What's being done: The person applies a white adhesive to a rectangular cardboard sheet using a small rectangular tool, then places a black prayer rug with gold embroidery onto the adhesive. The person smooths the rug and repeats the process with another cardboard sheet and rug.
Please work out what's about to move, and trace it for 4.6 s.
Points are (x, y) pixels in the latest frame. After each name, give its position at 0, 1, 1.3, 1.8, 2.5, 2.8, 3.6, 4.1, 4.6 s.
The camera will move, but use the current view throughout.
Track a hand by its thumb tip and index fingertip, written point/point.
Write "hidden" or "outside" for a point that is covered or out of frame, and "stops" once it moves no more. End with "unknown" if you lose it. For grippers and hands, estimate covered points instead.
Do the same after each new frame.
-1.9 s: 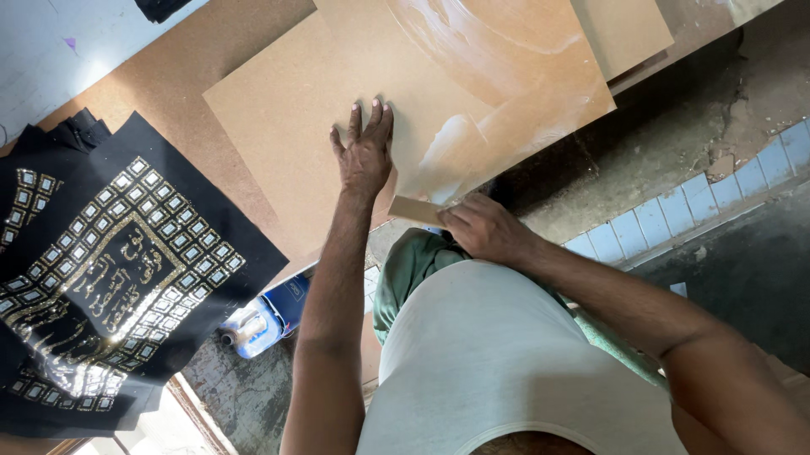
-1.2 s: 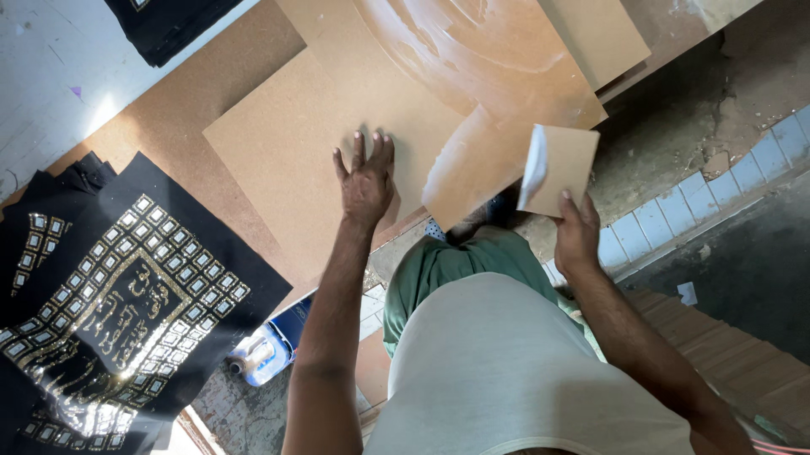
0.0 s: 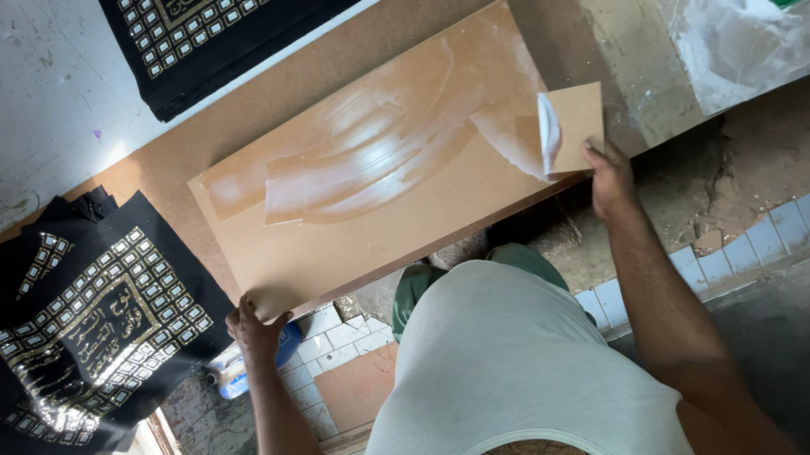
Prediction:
small rectangular spreader card: (572, 128) (754, 0) (725, 46) (513, 170) (430, 211) (370, 238) (417, 168) (291, 277) (288, 259)
large brown cardboard sheet: (373, 164) (361, 171) (361, 177) (370, 171) (362, 178) (363, 179) (359, 180) (373, 172) (369, 185)
left hand: (295, 317)/(248, 293) (307, 296)/(273, 289) (297, 302)/(264, 292) (291, 317)/(258, 313) (293, 313)/(251, 309) (293, 313)/(250, 306) (291, 311)/(251, 304) (292, 312)/(250, 302) (229, 266)/(226, 264)
right hand: (587, 148)/(584, 134) (767, 33)/(779, 3) (737, 58)/(732, 57) (534, 195)/(529, 178) (442, 235)/(441, 227) (400, 253)/(393, 239) (430, 197)/(427, 183) (318, 290)/(313, 283) (317, 280)/(307, 268)

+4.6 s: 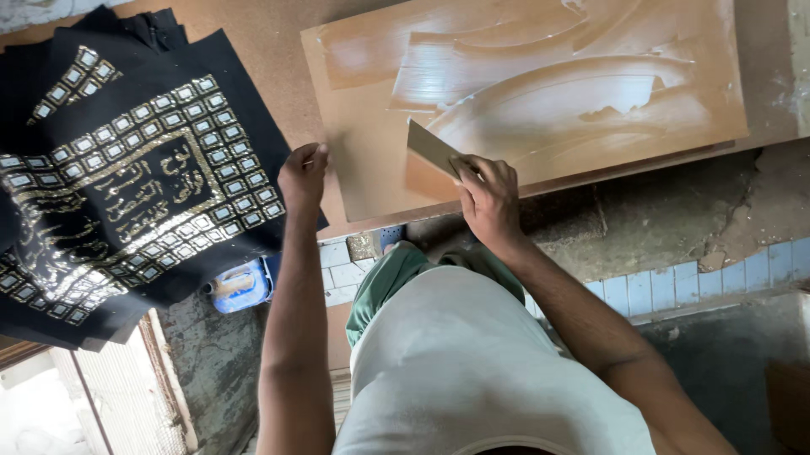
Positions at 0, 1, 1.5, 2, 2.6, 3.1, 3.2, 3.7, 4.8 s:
small rectangular spreader card: (434, 150) (412, 146) (346, 215) (383, 175) (531, 206) (703, 222) (739, 209) outside (541, 246)
large brown cardboard sheet: (525, 95) (507, 108) (499, 109) (505, 111) (510, 112) (530, 103) (547, 104) (541, 43) (568, 87)
left hand: (326, 149)/(318, 148) (335, 138)/(331, 140) (334, 139)/(332, 140) (334, 138)/(332, 142) (332, 118)/(329, 125) (339, 92)/(324, 101) (361, 93)/(350, 98) (410, 166)/(410, 150) (466, 133)/(468, 136)
right hand: (460, 183)/(455, 166) (432, 174)/(432, 161) (380, 223)/(377, 214) (398, 207)/(396, 196) (533, 235)/(530, 226) (691, 245)/(689, 236) (728, 233)/(724, 224) outside (572, 265)/(564, 245)

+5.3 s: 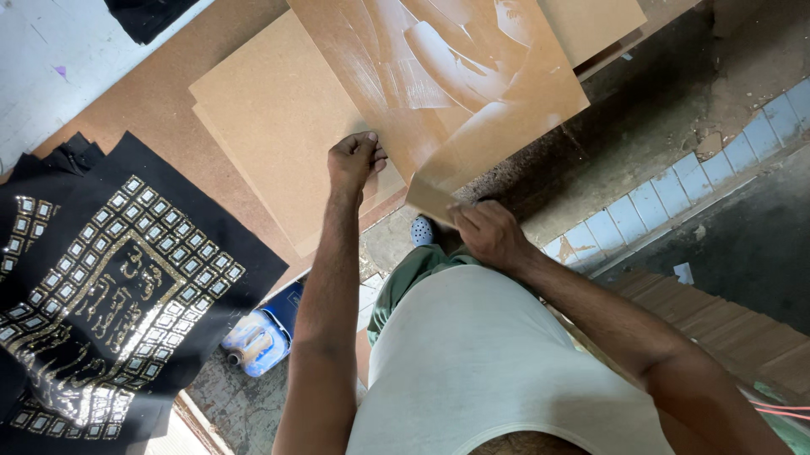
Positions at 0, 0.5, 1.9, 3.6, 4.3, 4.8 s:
small rectangular spreader card: (433, 201) (418, 198) outside outside stops
large brown cardboard sheet: (449, 70) (449, 69) (441, 31) (441, 59) (437, 59) (433, 29)
left hand: (372, 134)/(378, 137) (374, 135)/(379, 139) (337, 238)/(271, 223) (333, 242)/(280, 228) (332, 244)/(277, 231) (331, 250)/(285, 230)
right hand: (469, 211)/(465, 200) (452, 213)/(446, 201) outside unknown

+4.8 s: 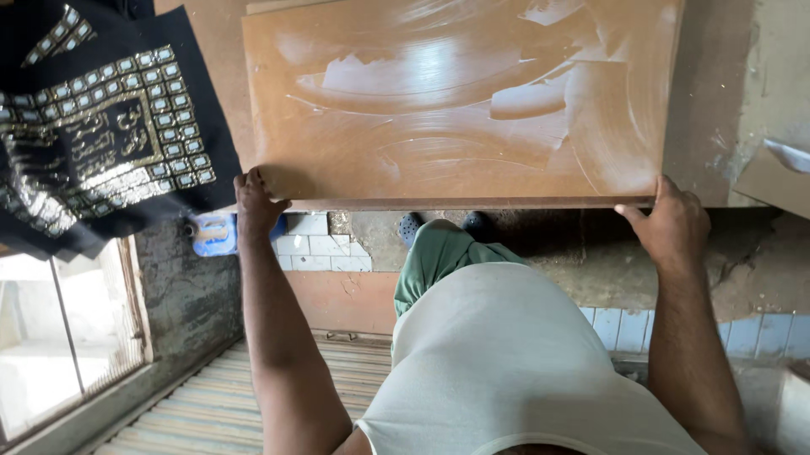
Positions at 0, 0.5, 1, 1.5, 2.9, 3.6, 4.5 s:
black rug with gold embroidery: (89, 139) (89, 139) (89, 139) (89, 139) (58, 164) (127, 187) (396, 212)
left hand: (292, 208)/(263, 171) (297, 205)/(254, 175) (296, 206)/(258, 177) (282, 201)/(257, 186) (152, 170)/(128, 170) (199, 211)/(152, 163) (170, 168)/(169, 155)
right hand: (618, 212)/(658, 180) (639, 197)/(666, 184) (633, 197)/(662, 183) (640, 194)/(670, 188) (285, 169)/(291, 141) (192, 149)/(204, 141) (632, 249)/(637, 248)

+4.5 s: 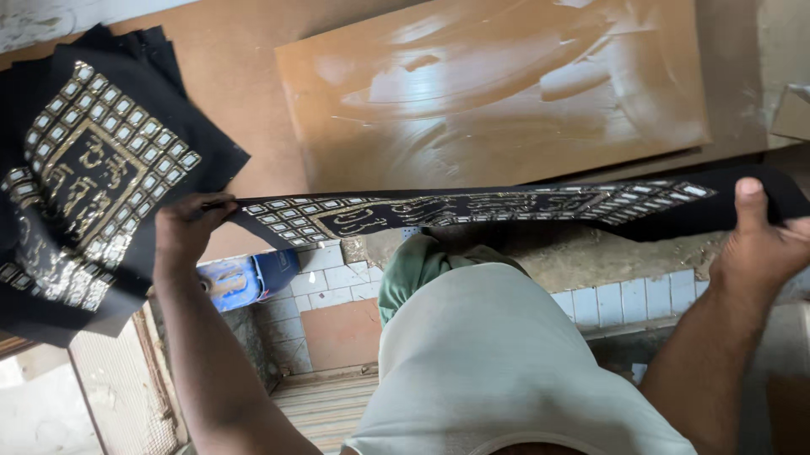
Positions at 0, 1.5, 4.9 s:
black rug with gold embroidery: (468, 209) (470, 116) (473, 127)
left hand: (229, 208)/(225, 195) (274, 49)/(268, 59) (245, 85)/(252, 84)
right hand: (746, 183)/(751, 181) outside outside

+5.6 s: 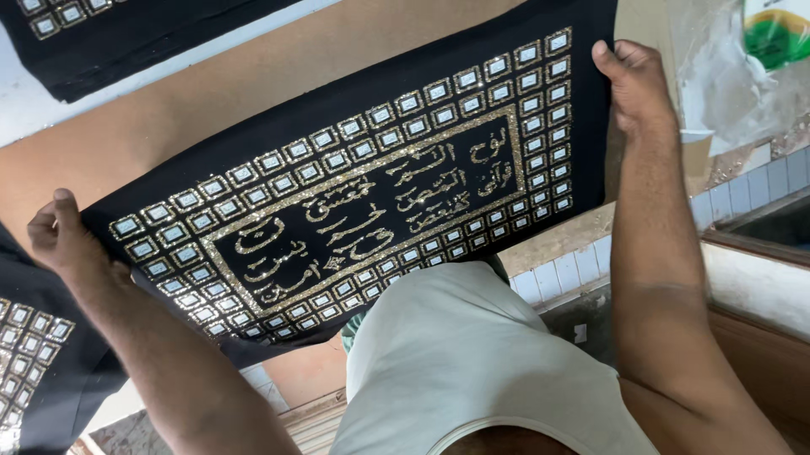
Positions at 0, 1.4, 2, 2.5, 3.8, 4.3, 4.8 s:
black rug with gold embroidery: (367, 209) (377, 203) (380, 201) (380, 201) (371, 205) (372, 207) (383, 225)
left hand: (59, 184)/(59, 197) (136, 240)/(129, 260) (141, 251)/(146, 264) (140, 251)/(146, 261) (199, 241)/(144, 225) (245, 328)/(186, 323) (260, 342)/(201, 336)
right hand: (594, 45)/(589, 50) (490, 133)/(515, 99) (491, 130)/(514, 100) (491, 129)/(518, 99) (501, 87)/(555, 40) (528, 178)/(573, 134) (551, 206)/(588, 160)

